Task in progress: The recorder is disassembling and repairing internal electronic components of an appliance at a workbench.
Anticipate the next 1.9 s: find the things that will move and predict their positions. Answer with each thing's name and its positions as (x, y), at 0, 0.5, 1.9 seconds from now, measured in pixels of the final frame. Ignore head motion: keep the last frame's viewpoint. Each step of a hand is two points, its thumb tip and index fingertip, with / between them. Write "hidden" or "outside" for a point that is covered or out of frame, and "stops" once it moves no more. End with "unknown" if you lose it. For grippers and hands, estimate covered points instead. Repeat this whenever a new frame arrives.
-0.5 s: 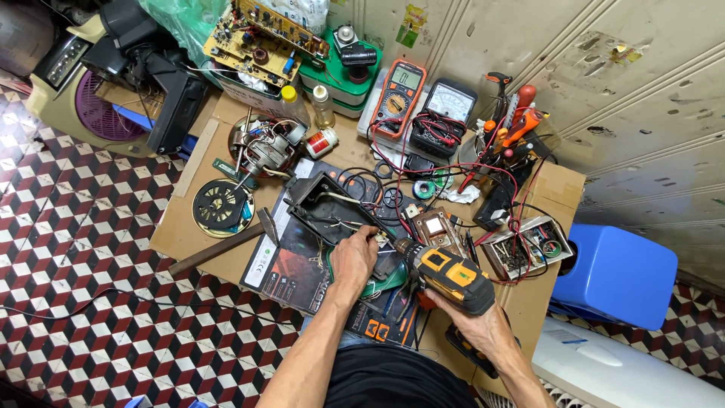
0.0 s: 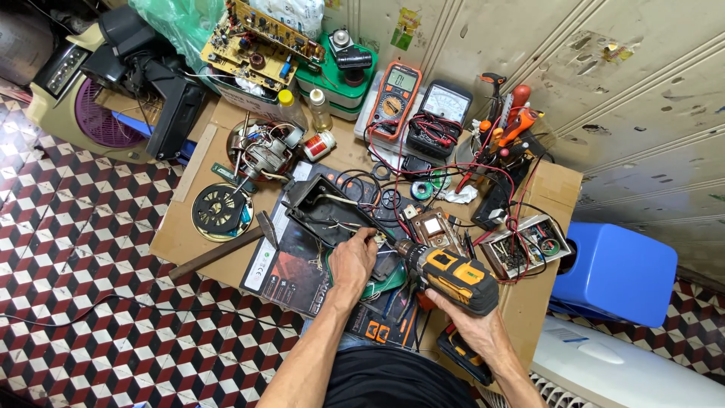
yellow and black cordless drill: (459, 284) (458, 285) (517, 347)
left hand: (372, 241)/(371, 230) (376, 238)/(371, 232) (383, 255)/(376, 242)
right hand: (430, 297)/(434, 278) (430, 298)/(435, 287) (521, 338)/(501, 332)

